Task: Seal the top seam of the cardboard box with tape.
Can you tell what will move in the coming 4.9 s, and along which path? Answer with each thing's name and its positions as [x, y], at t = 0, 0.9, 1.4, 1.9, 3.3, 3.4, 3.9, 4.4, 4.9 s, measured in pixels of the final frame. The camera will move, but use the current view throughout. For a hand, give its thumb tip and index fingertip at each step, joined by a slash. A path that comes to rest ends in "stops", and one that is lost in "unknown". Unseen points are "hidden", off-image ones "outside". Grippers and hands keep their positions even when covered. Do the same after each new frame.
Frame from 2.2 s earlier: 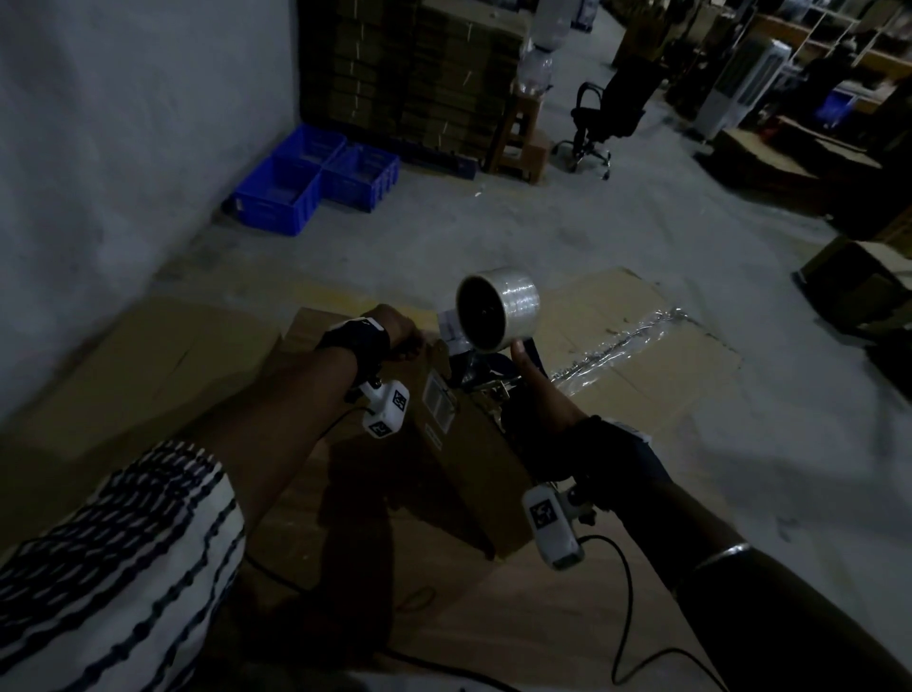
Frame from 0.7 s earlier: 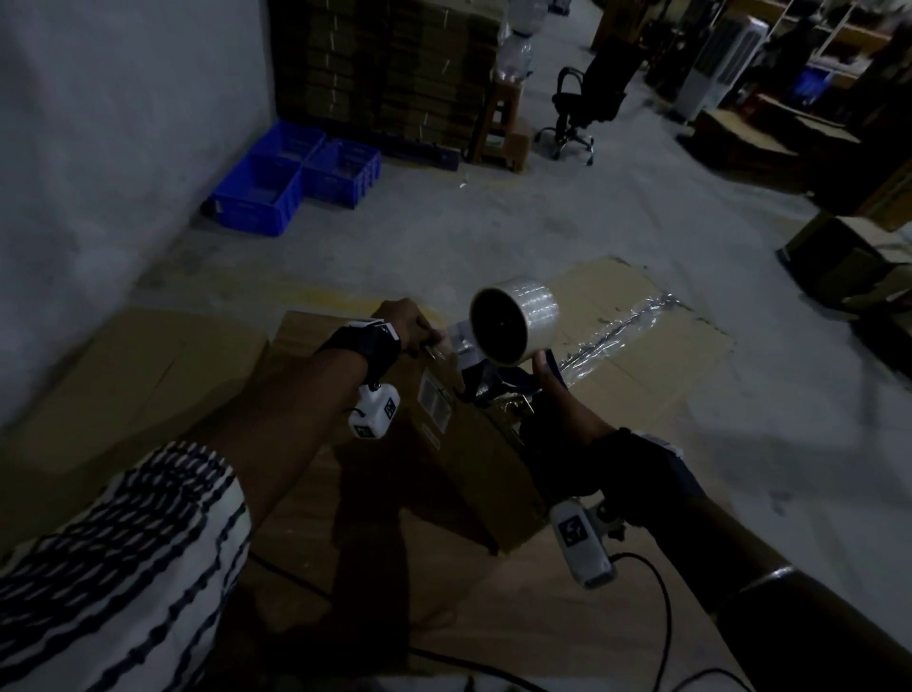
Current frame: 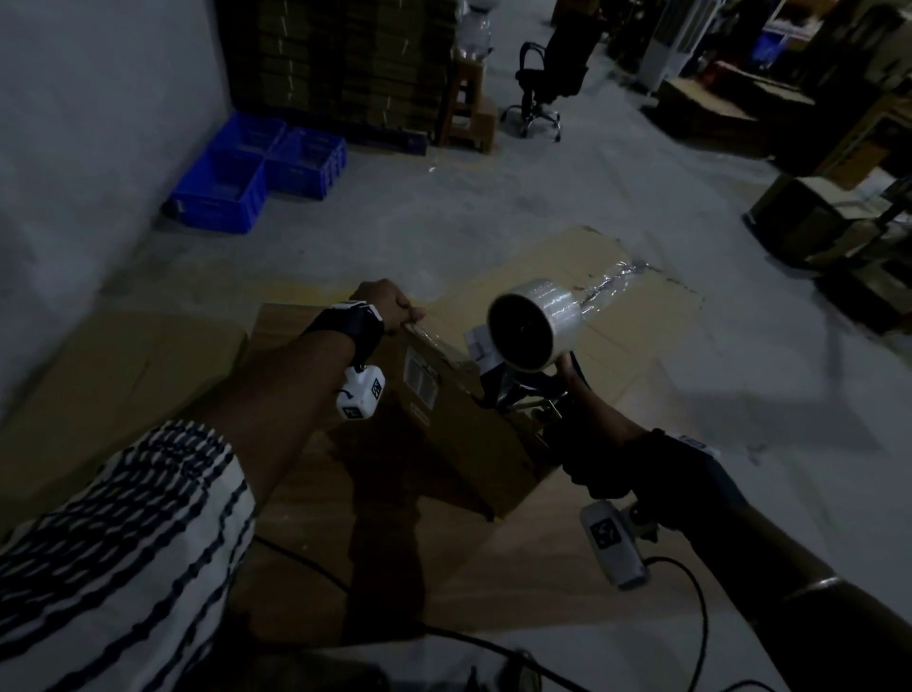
tape dispenser with clear tape roll: [529, 372] [529, 377] [530, 376] [528, 374] [569, 417] [567, 414] [566, 401] [609, 432] [614, 429]
brown cardboard box: [549, 357] [548, 357] [549, 356] [545, 358] [551, 366] [551, 366] [549, 354] [558, 344] [561, 342]
left hand: [424, 311]/[410, 322] [419, 344]/[403, 297] [428, 343]/[405, 325] [421, 350]/[432, 319] [466, 390]/[472, 371] [468, 354]/[471, 354] [459, 348]/[458, 335] [488, 374]/[483, 339] [495, 389]/[507, 362]
right hand: [558, 358]/[515, 394] [561, 356]/[545, 441] [558, 358]/[510, 407] [548, 358]/[508, 408] [599, 398]/[620, 470] [598, 395]/[618, 469] [594, 382]/[609, 470] [646, 418]/[645, 492] [647, 410]/[631, 478]

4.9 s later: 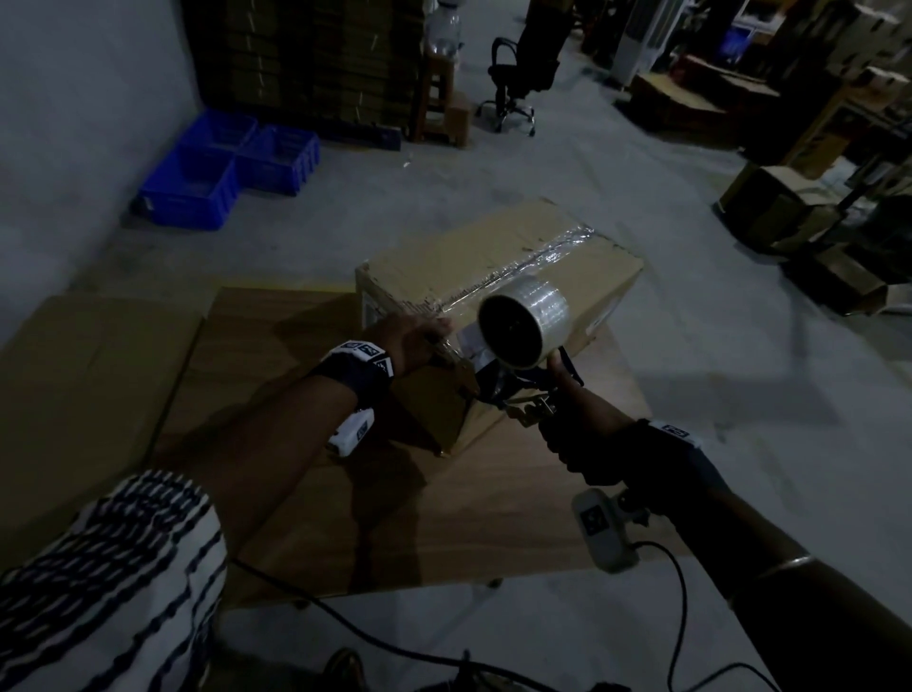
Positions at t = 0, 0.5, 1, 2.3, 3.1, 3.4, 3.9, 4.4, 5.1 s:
tape dispenser with clear tape roll: [520, 371] [548, 406] [549, 416] [559, 456] [549, 440] [566, 440] [615, 423] [631, 418] [624, 395]
brown cardboard box: [494, 307] [499, 307] [507, 305] [514, 311] [515, 302] [522, 305] stops
left hand: [433, 353]/[445, 328] [424, 348]/[451, 323] [478, 379]/[481, 346] [499, 387]/[503, 379] [486, 383]/[496, 372] [493, 389]/[495, 390] [503, 387]/[532, 347] [509, 384]/[513, 334] [490, 394]/[487, 338]
right hand: [550, 353]/[534, 414] [573, 389]/[545, 456] [578, 401]/[542, 455] [596, 443]/[554, 485] [582, 428]/[542, 470] [594, 427]/[555, 475] [645, 415]/[628, 468] [659, 409]/[636, 465] [654, 393]/[625, 447]

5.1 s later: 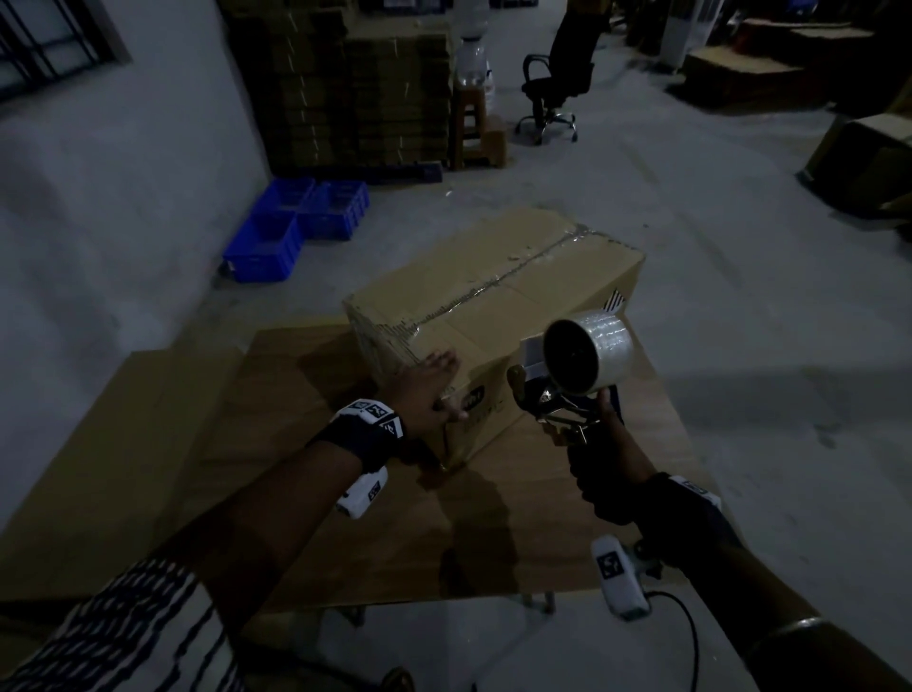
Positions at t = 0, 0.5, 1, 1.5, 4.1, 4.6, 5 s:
tape dispenser with clear tape roll: [576, 398] [565, 375] [522, 371] [526, 329] hidden hidden hidden
brown cardboard box: [492, 317] [490, 330] [497, 381] [499, 381] [528, 349] stops
left hand: [461, 408]/[458, 353] [429, 420]/[440, 375] [356, 471]/[373, 420] [424, 343]/[423, 338] unknown
right hand: [596, 394]/[589, 454] [590, 368]/[566, 425] [547, 364]/[511, 438] [552, 311]/[529, 371] unknown

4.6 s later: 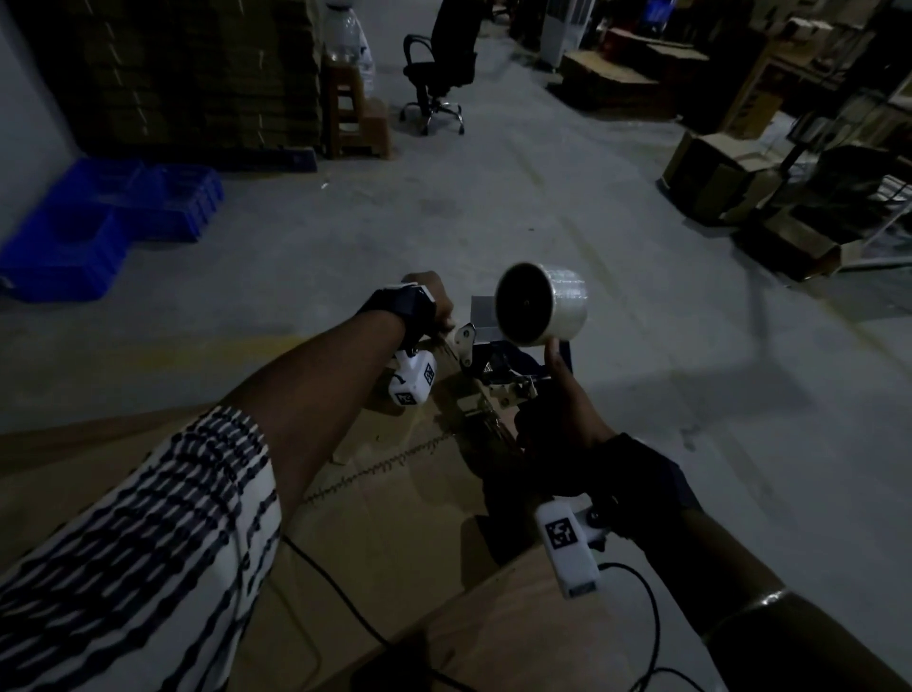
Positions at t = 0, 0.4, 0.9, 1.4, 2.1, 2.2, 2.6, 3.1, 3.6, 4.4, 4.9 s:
tape dispenser with clear tape roll: hidden hidden [515, 361] [516, 361] [518, 369] [524, 375] [555, 418] [555, 420] [584, 468] [547, 417] [577, 460]
brown cardboard box: [368, 499] [368, 499] [368, 499] [368, 499] [368, 499] [368, 499] [368, 499] [368, 499] [351, 522] [340, 499] [329, 495]

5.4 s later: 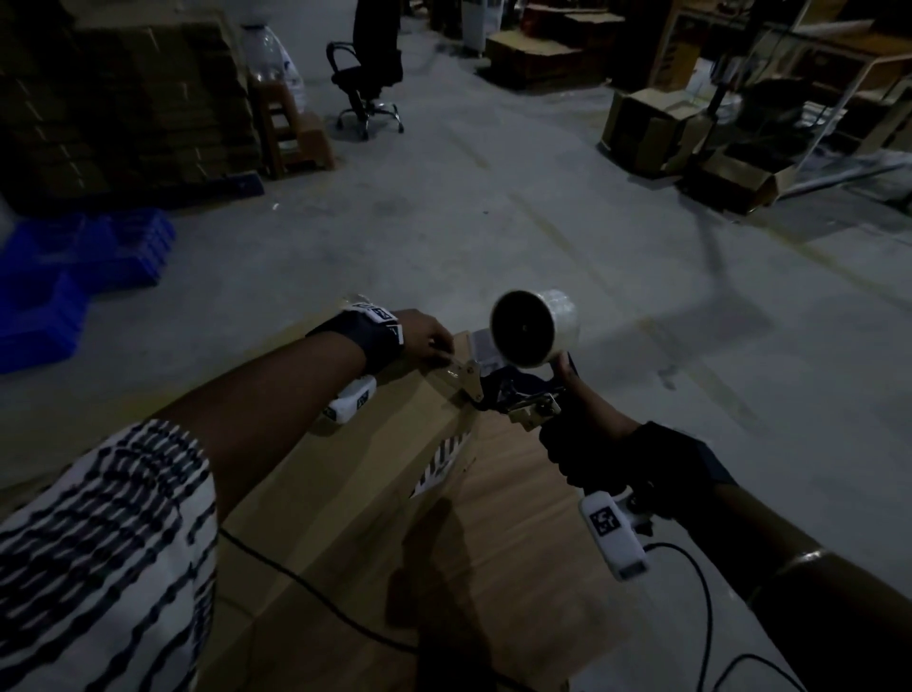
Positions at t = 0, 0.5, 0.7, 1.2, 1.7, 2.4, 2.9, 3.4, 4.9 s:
tape dispenser with clear tape roll: [527, 375] [533, 378] [534, 382] [546, 402] [549, 420] [547, 427] [547, 422] [555, 408] [496, 434]
brown cardboard box: [306, 464] [313, 463] [312, 468] [319, 473] [311, 474] [317, 466] [322, 473] [322, 467] [284, 493]
left hand: [449, 356]/[447, 353] [436, 349]/[435, 340] [436, 350]/[433, 342] [438, 349]/[435, 342] [437, 349]/[436, 346] [489, 380]/[477, 382] [488, 375]/[471, 378] [485, 377]/[479, 383] [463, 417]/[472, 386]
right hand: [554, 351]/[576, 425] [557, 352]/[572, 428] [558, 359]/[571, 439] [572, 382]/[583, 457] [580, 401]/[587, 473] [580, 411]/[578, 476] [573, 403]/[562, 468] [583, 392]/[576, 450] [498, 420]/[481, 440]

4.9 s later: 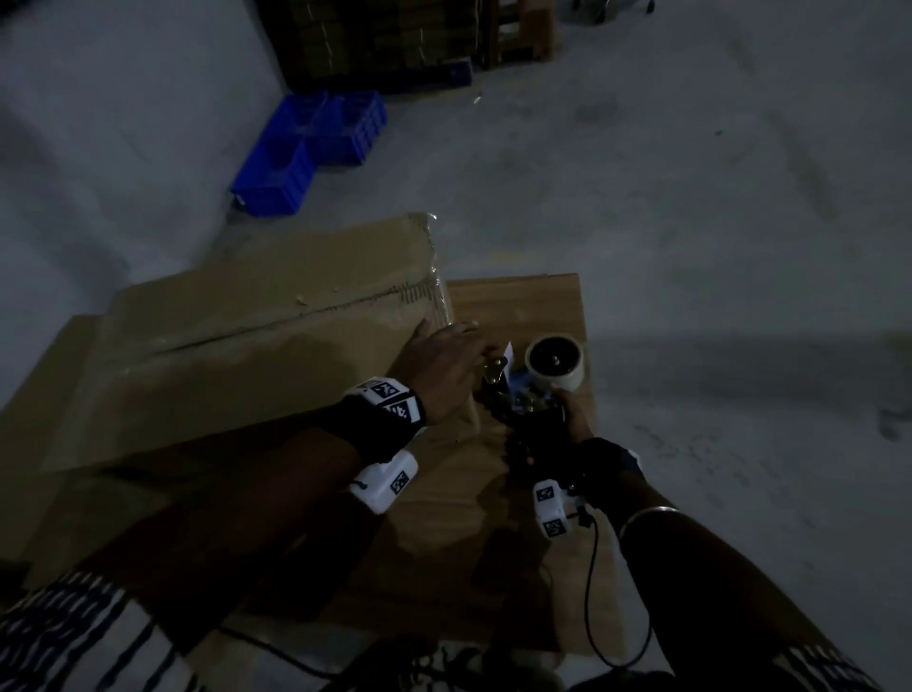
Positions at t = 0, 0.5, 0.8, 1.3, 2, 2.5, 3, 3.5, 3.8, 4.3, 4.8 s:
tape dispenser with clear tape roll: [533, 394] [521, 390] [503, 390] stops
brown cardboard box: [278, 364] [257, 367] [244, 369] [287, 361] [264, 381] [251, 391] [252, 374] [255, 381] [253, 384] stops
left hand: [469, 360]/[498, 333] [460, 378]/[490, 366] [463, 338]/[478, 321] [413, 265]/[420, 231] [397, 325]/[422, 253] [389, 347]/[428, 263] [392, 344]/[437, 271] [400, 341]/[424, 243] [401, 342]/[414, 244] stops
right hand: [537, 380]/[517, 393] [508, 392]/[534, 396] [537, 358]/[552, 389] [433, 381]/[445, 376] [424, 391]/[436, 391] [424, 373]/[427, 368] [413, 335]/[414, 335] [421, 298]/[432, 278] [432, 291]/[441, 275] [423, 288]/[436, 261] [429, 288]/[434, 264]

